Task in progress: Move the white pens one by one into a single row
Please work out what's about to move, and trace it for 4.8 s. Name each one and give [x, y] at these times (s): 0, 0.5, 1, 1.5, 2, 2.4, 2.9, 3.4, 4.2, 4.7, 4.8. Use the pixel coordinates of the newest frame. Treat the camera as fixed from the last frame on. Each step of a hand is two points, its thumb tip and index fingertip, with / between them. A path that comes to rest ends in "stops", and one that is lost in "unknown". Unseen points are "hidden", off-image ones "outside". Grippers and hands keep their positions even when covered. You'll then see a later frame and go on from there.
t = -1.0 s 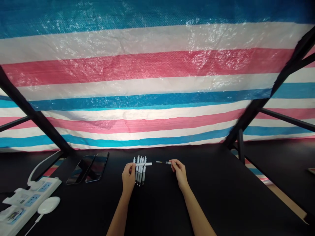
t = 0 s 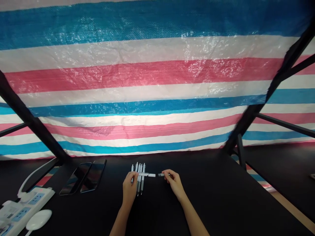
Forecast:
white pen: [146, 174] [149, 174] [150, 174] stops
left hand: [137, 173]/[139, 175] [139, 173]/[141, 175] [140, 174]/[141, 173] [140, 174]/[141, 173] [142, 175]/[143, 174] [141, 175]/[143, 174] [144, 176]/[145, 176] [143, 177]/[143, 176] [141, 174]/[142, 174] [143, 176]/[144, 174] [143, 176]/[144, 173]
right hand: [164, 171]/[161, 174] [162, 173]/[160, 173] [162, 171]/[160, 174] [158, 177]/[158, 175] [160, 174]/[160, 181] [158, 179]/[158, 180] [157, 178]/[157, 181] [154, 178]/[154, 179] [156, 176]/[157, 180] [158, 175]/[160, 178] [159, 173]/[159, 176]

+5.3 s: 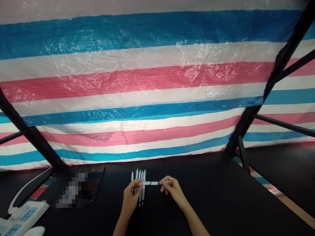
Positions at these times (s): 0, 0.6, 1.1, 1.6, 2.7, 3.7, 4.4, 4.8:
right hand: [162, 179]/[161, 183] [161, 180]/[162, 186] [160, 182]/[162, 187] [160, 186]/[160, 183] [161, 181]/[162, 193] [160, 184]/[159, 184] [162, 181]/[161, 188] [161, 183]/[161, 190]

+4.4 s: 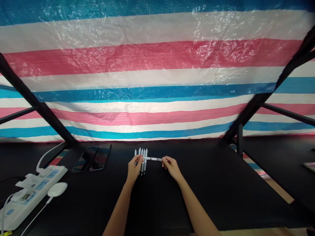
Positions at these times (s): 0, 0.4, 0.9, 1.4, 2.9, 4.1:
gray pen grip and tip section: [164, 161] [161, 161] [161, 159] [161, 162] [152, 173] [150, 173]
left hand: [142, 157]/[143, 157] [142, 157]/[143, 159] [141, 156]/[143, 158] [141, 156]/[142, 153] [152, 154]/[147, 144] [152, 154]/[148, 145]
right hand: [162, 157]/[161, 163] [161, 159]/[161, 164] [161, 158]/[159, 162] [161, 158]/[164, 168] [164, 154]/[158, 163] [175, 150]/[171, 153]

